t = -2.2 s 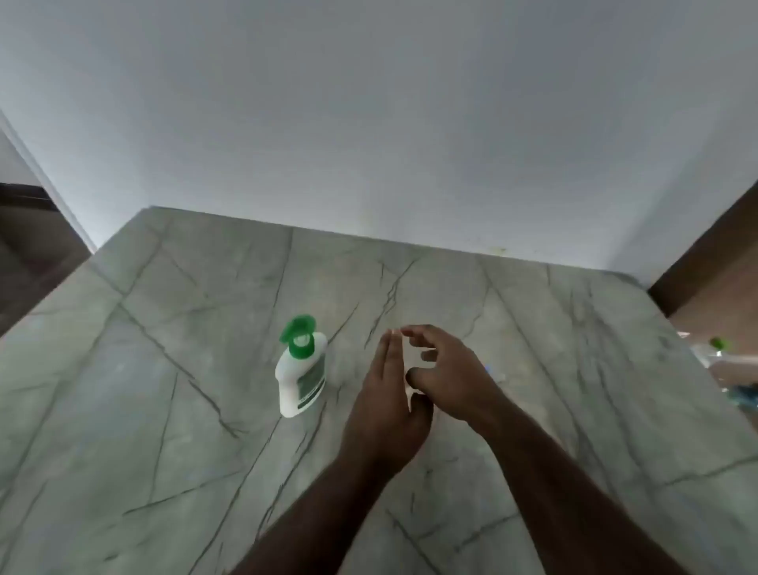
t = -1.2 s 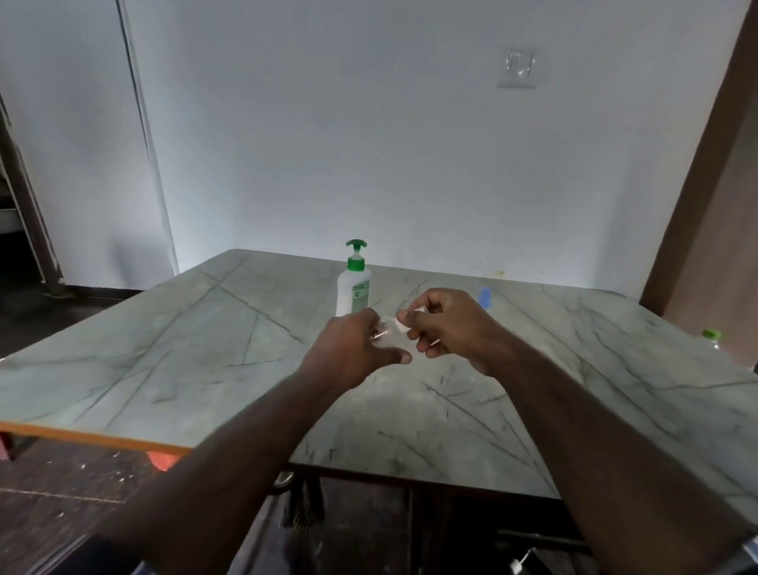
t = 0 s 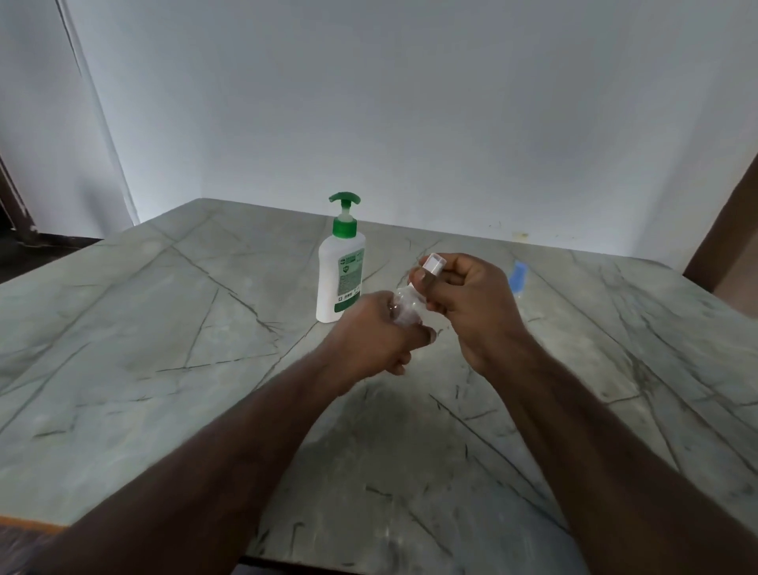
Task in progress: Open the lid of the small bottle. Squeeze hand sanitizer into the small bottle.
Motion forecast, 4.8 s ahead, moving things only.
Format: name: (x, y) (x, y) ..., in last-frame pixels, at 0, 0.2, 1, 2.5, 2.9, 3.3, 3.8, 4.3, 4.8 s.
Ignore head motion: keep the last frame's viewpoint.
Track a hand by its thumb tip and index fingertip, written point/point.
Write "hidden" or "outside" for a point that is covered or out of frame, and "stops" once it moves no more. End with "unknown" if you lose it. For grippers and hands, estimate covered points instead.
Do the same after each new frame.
small clear plastic bottle: (403, 312) (402, 314) (404, 323) (408, 332) (396, 316) (393, 312) (392, 311) (382, 299) (276, 251)
white spray cap with dip tube: (430, 268) (431, 267) (435, 289) (455, 302) (493, 295) (502, 325) (497, 337) (510, 346) (510, 346)
left hand: (435, 329)/(419, 326) (437, 334)/(428, 326) (430, 341)/(414, 322) (428, 353)/(413, 326) (425, 332)/(406, 319) (419, 325)/(399, 318) (418, 325)/(398, 316) (411, 311)/(391, 302) (310, 246)/(300, 254)
right hand: (416, 271)/(420, 260) (428, 272)/(420, 248) (436, 284)/(437, 255) (440, 299)/(448, 272) (491, 292)/(498, 286) (501, 328)/(516, 315) (488, 344)/(506, 324) (489, 297)/(506, 291) (320, 287)/(368, 219)

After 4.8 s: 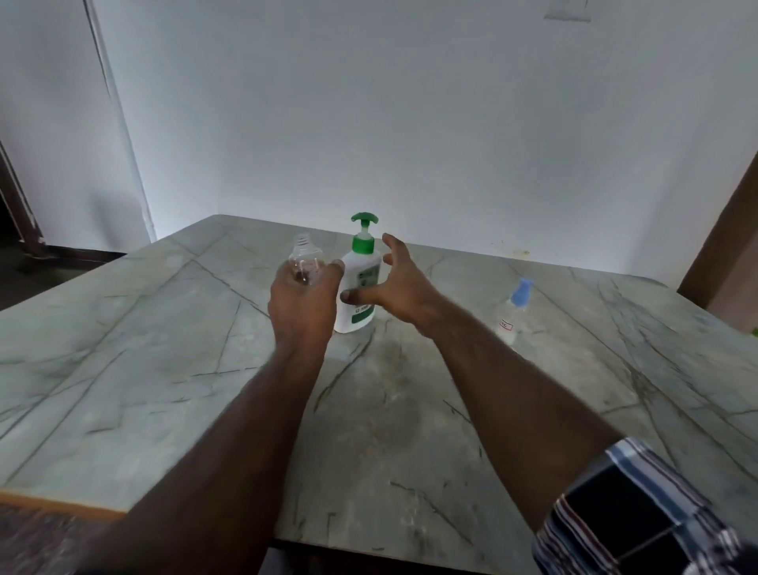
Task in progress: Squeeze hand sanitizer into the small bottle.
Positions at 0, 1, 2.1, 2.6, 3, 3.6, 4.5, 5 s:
small clear plastic bottle: (304, 266) (407, 283) (397, 289) (393, 282) (394, 282) (394, 285) (400, 286) (408, 283)
white sanitizer bottle with green pump: (359, 285) (465, 329) (461, 343) (446, 338) (447, 340) (447, 340) (444, 336) (449, 333)
left hand: (336, 261)/(325, 269) (435, 292)/(419, 288) (420, 303)/(412, 288) (425, 290)/(407, 277) (421, 293)/(400, 276) (420, 294)/(401, 275) (429, 295)/(405, 268) (432, 300)/(403, 267)
right hand: (343, 299)/(385, 237) (432, 321)/(484, 233) (423, 348)/(453, 240) (415, 335)/(436, 240) (407, 336)/(436, 246) (408, 338)/(431, 246) (411, 331)/(438, 244) (438, 299)/(453, 243)

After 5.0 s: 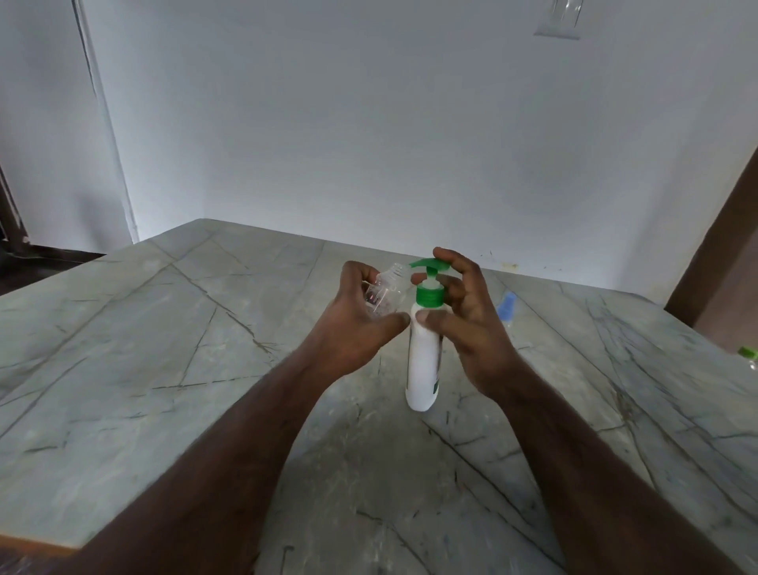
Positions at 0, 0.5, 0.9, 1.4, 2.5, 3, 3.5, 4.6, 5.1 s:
small clear plastic bottle: (386, 295) (400, 307) (403, 308) (404, 306) (405, 307) (403, 307) (403, 308) (390, 298) (390, 298)
white sanitizer bottle with green pump: (425, 350) (434, 355) (435, 355) (432, 354) (434, 353) (431, 354) (432, 355) (454, 350) (472, 353)
left hand: (410, 314)/(381, 278) (430, 319)/(403, 296) (437, 318)/(410, 294) (432, 315)/(410, 293) (430, 319)/(408, 292) (431, 318)/(409, 293) (431, 318)/(410, 295) (415, 303)/(402, 287) (414, 300)/(403, 286)
right hand: (415, 313)/(432, 255) (448, 259)/(448, 268) (439, 254)/(433, 264) (437, 262)/(424, 270) (440, 266)/(422, 261) (438, 269)/(421, 261) (438, 265)/(419, 259) (408, 328)/(461, 241) (416, 339)/(441, 241)

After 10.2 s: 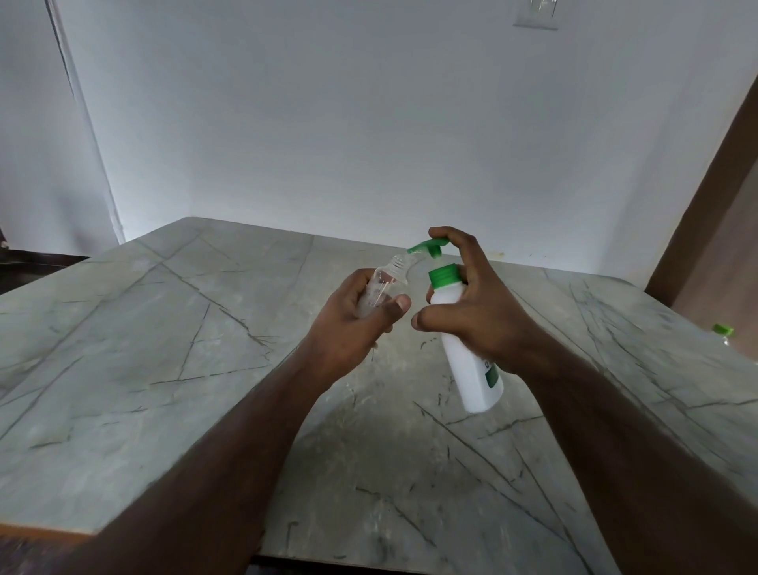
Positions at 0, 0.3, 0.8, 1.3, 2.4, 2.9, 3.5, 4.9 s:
white sanitizer bottle with green pump: (465, 340) (463, 343) (462, 336) (465, 334) (456, 340) (453, 339) (450, 340) (446, 349)
right hand: (414, 322)/(430, 232) (409, 326)/(423, 235) (409, 321)/(424, 230) (409, 323)/(423, 229) (401, 328)/(418, 236) (396, 326)/(417, 235) (395, 326)/(416, 238) (395, 331)/(417, 256)

